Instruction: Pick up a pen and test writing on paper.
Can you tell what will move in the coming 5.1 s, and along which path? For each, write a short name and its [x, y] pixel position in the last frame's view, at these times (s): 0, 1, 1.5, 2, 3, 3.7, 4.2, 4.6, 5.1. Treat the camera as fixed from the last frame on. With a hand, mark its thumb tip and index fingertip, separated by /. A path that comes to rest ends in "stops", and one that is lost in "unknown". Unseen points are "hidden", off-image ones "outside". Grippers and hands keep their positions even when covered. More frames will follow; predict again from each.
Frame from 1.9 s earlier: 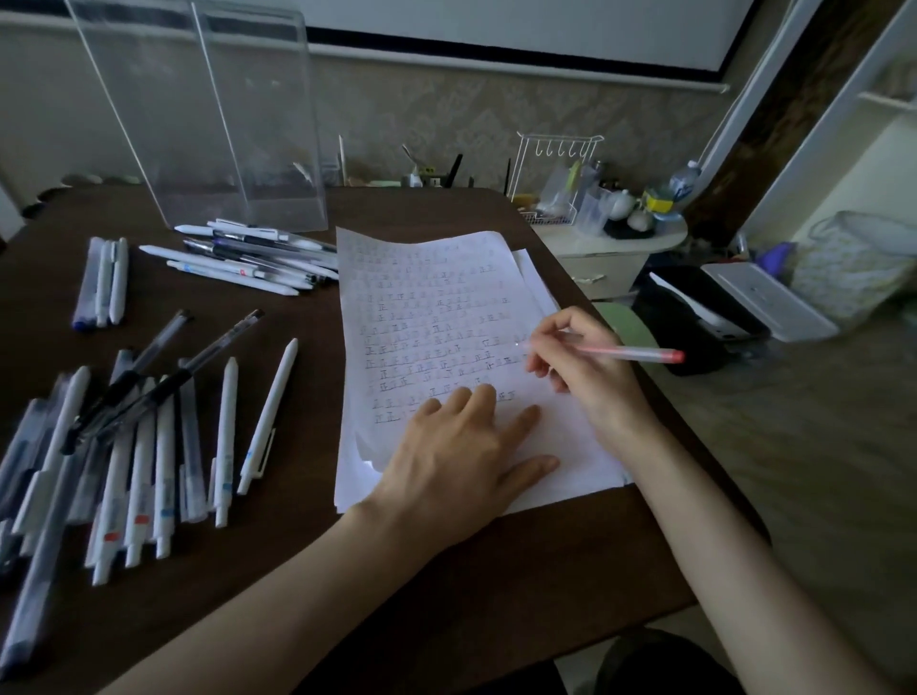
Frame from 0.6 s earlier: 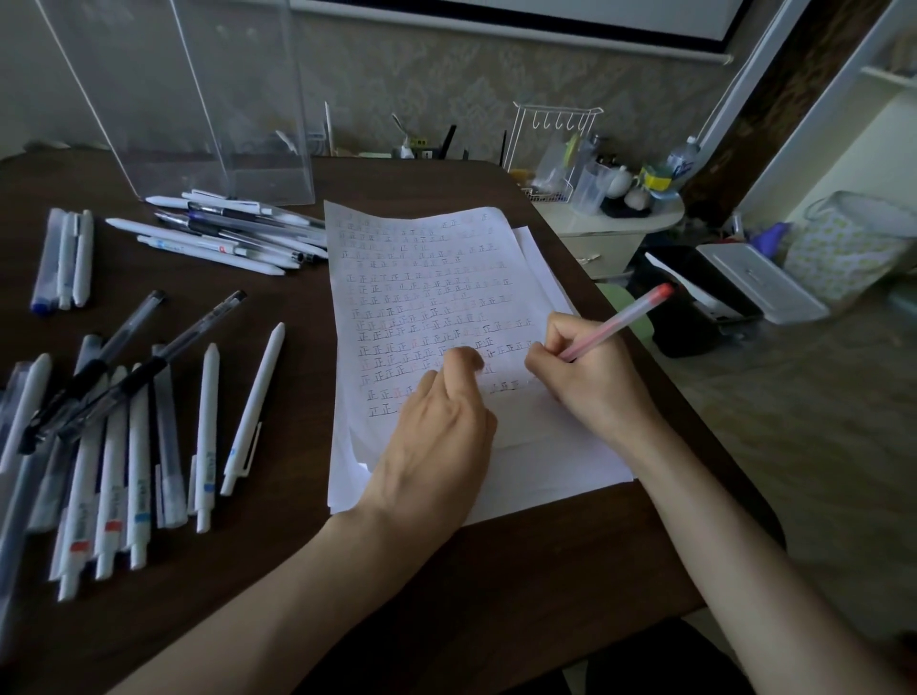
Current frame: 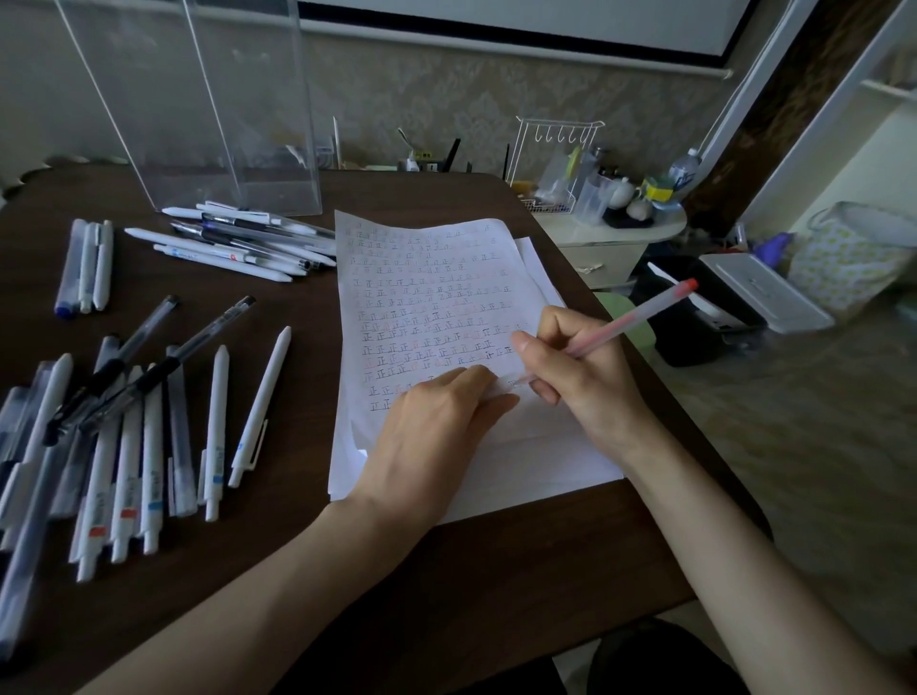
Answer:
pink gel pen: [605, 334] outside hidden hidden hidden hidden hidden hidden hidden
white click pen with blue label: hidden hidden hidden hidden [355, 293] [481, 328] [530, 339] [616, 292] [590, 348]
left hand: [512, 394]/[479, 412] outside outside/[756, 678] [405, 450]/[413, 425] [322, 424]/[346, 385] [494, 482]/[504, 421] [494, 481]/[501, 429] [505, 487]/[499, 430] [555, 493]/[548, 400]
right hand: [514, 335]/[548, 366] outside [825, 628]/[819, 619] [469, 328]/[465, 344] [390, 298]/[398, 305] [479, 337]/[481, 326] [465, 345]/[509, 363] [588, 264]/[561, 270] [517, 333]/[529, 341]

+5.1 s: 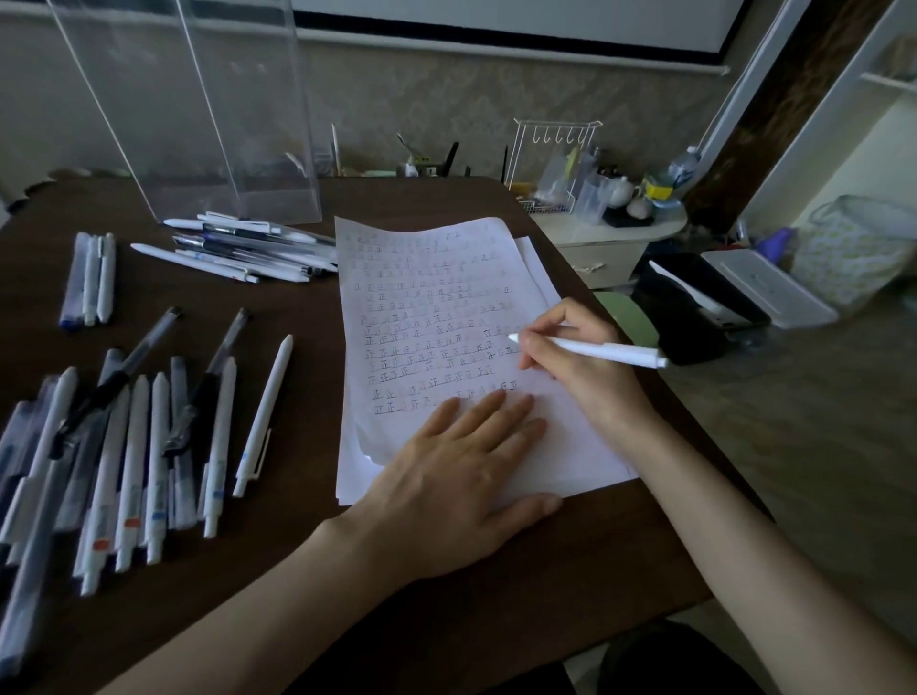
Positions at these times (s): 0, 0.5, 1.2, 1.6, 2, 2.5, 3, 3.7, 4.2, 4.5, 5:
white click pen with blue label: [590, 350] [603, 332] [603, 332] [605, 328] [517, 376] [509, 387] [293, 375] [277, 375] stops
clear gel pen with black grip: hidden hidden hidden hidden hidden hidden hidden [252, 247] [280, 295] [435, 360] [548, 366]
clear pen cap with black clip: hidden hidden hidden hidden hidden hidden hidden hidden [218, 294] [277, 316] [377, 353]
left hand: [557, 495]/[550, 403] [554, 489]/[540, 414] [554, 487]/[541, 409] [552, 486]/[538, 414] [546, 455]/[517, 373] [536, 459]/[522, 409] [342, 453]/[311, 407] [286, 411]/[276, 379] [262, 400]/[243, 340] [383, 382]/[366, 382] [497, 394]/[483, 389]
right hand: [517, 337]/[529, 344] [534, 348]/[557, 364] [535, 353]/[558, 366] [538, 348]/[564, 360] [533, 344]/[503, 315] [491, 343]/[481, 320] [477, 369]/[459, 342] [287, 256]/[294, 257] [353, 302]/[359, 300] [493, 359]/[496, 351] [514, 383]/[497, 375]

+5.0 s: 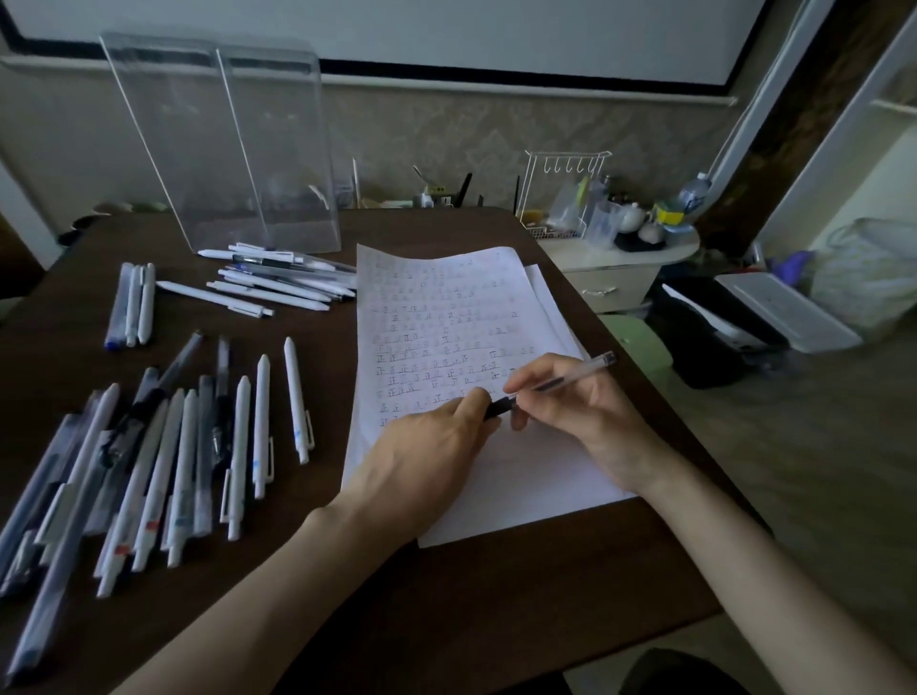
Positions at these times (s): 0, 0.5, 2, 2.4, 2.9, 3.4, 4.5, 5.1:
white click pen with blue label: [297, 398] [297, 398] [297, 398] [297, 398] [297, 398] [297, 398] [297, 398] [245, 401]
clear gel pen with black grip: [550, 385] [636, 344] [619, 361] [632, 363] [605, 379] [566, 389] hidden hidden
clear pen cap with black clip: [388, 373] [486, 409] [509, 433] [497, 421] [483, 407] [491, 421] hidden hidden
left hand: [502, 412]/[489, 407] [539, 454]/[527, 392] [541, 478]/[540, 432] [477, 433]/[515, 395] [496, 414]/[480, 410] [501, 428]/[485, 423] [245, 421]/[228, 380] [260, 416]/[244, 359]
right hand: [517, 400]/[501, 393] [586, 325]/[581, 331] [551, 379]/[570, 394] [549, 356]/[566, 374] [568, 351]/[553, 387] [520, 367]/[518, 407] [420, 385]/[419, 375] [427, 388]/[424, 379]

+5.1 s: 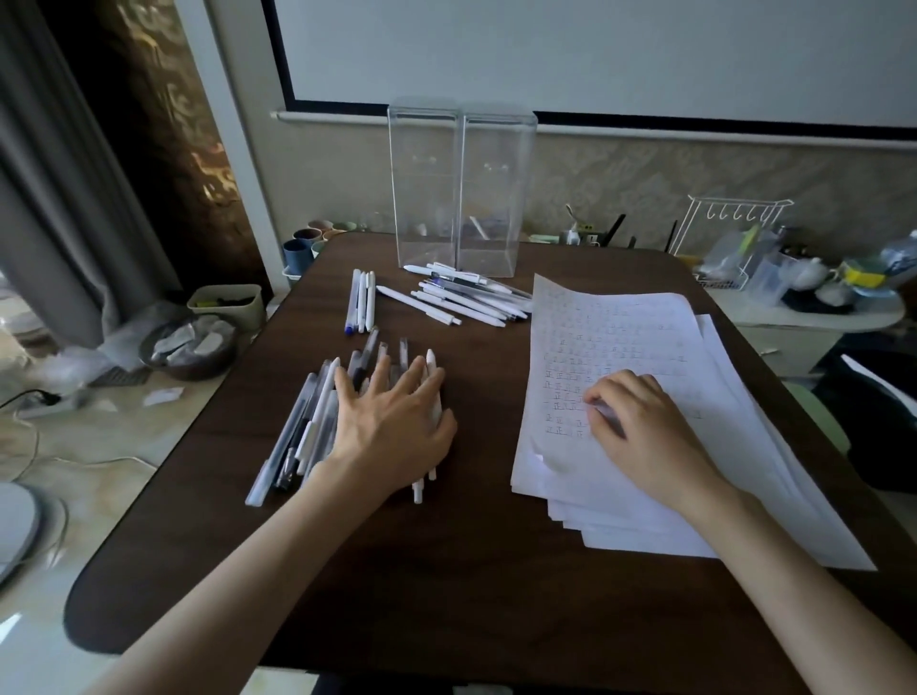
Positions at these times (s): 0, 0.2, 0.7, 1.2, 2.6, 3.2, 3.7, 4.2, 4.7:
white click pen with blue label: [434, 390] [414, 394] [401, 407] [391, 399] [405, 394] stops
white click pen with red label: hidden hidden hidden hidden [864, 374] [717, 416] [825, 427] [803, 415] [807, 412]
bunch of one blue and two white pens: [361, 301] [361, 301] [353, 301] [412, 298] [406, 305] stops
left hand: [454, 403]/[443, 356] [436, 411]/[426, 358] [427, 415]/[415, 354] [415, 410]/[401, 351] [564, 482]/[572, 466] [575, 486]/[589, 462] [731, 540]/[748, 474] stops
right hand: [589, 410]/[586, 401] [569, 383]/[565, 378] [330, 295]/[320, 295] [413, 303]/[398, 310] [872, 345]/[834, 335] [672, 403]/[688, 381] [715, 394]/[736, 414] [723, 418]/[756, 436] [728, 419]/[759, 436]

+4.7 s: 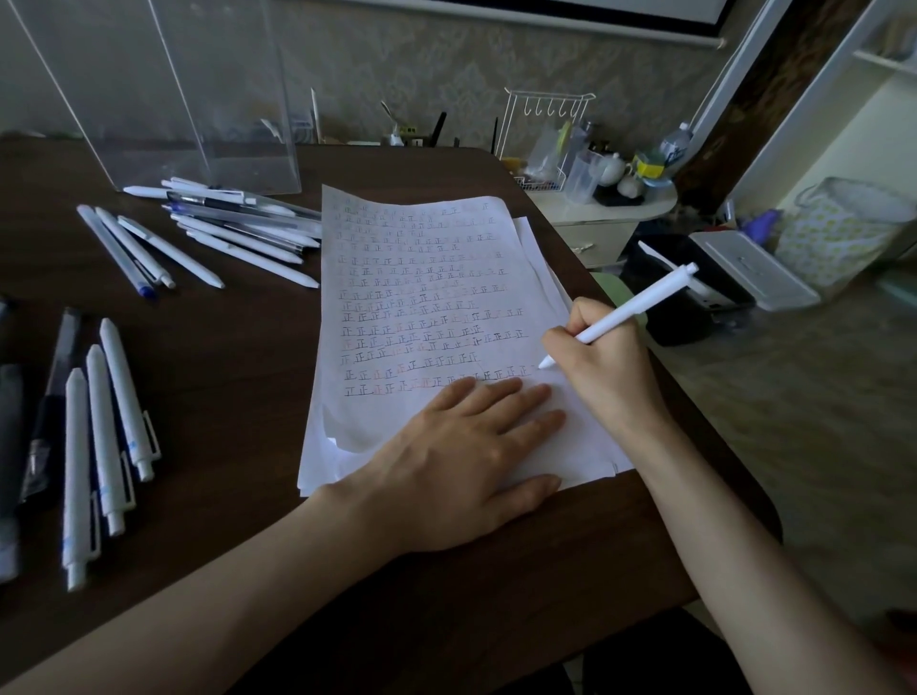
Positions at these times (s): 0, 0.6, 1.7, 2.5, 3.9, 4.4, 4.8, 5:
white click pen with red label: [619, 315] [618, 311] [452, 367] [137, 393] [153, 396] stops
white click pen with blue label: [252, 258] [252, 258] [252, 258] [235, 254] [424, 325] [465, 332] [457, 324] [455, 371]
left hand: [560, 473]/[568, 397] [561, 474]/[572, 394] [482, 476]/[494, 401] [235, 442]/[194, 408] [330, 503]/[351, 436] [324, 505]/[353, 448] [335, 528]/[365, 459] [337, 534]/[370, 460]
right hand: [551, 333]/[578, 348] [553, 335]/[579, 349] [467, 330]/[457, 274] [249, 253]/[269, 253] [381, 334]/[412, 337] [358, 349]/[410, 348] [431, 271]/[403, 298] [369, 360]/[396, 358]

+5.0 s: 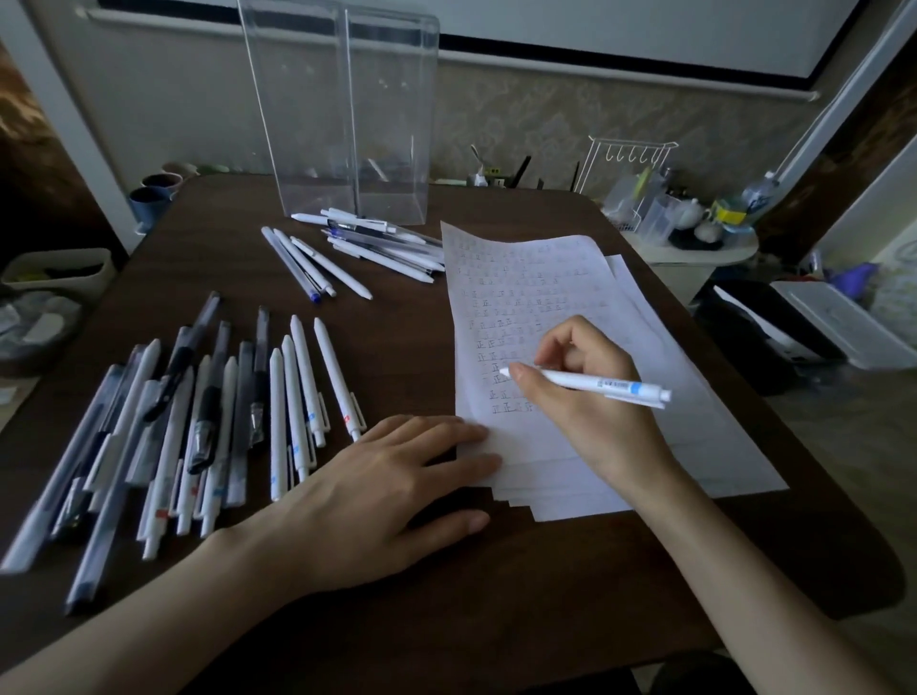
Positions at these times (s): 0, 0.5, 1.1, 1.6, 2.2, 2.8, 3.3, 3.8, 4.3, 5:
white click pen with blue label: [587, 383] [595, 379] [592, 379] [592, 378] [610, 401] [480, 412] [369, 375] [339, 358] stops
white click pen: [331, 267] [331, 267] [331, 267] [331, 267] [331, 267] [331, 267] [331, 267] [322, 262] [432, 270] [514, 352]
left hand: [486, 508]/[501, 454] [486, 520]/[510, 452] [485, 517]/[507, 454] [485, 517]/[507, 454] [482, 513]/[503, 453] [478, 510]/[484, 449] [426, 443]/[394, 401] [390, 388]/[364, 348] [410, 401]/[395, 351] [505, 524]/[526, 454]
right hand: [508, 367]/[532, 368] [511, 384]/[542, 409] [513, 392]/[551, 408] [515, 391]/[551, 410] [500, 371]/[523, 376] [478, 400]/[468, 348] [467, 405]/[441, 380] [343, 266]/[355, 267] [474, 290]/[473, 292] [504, 349]/[509, 341]

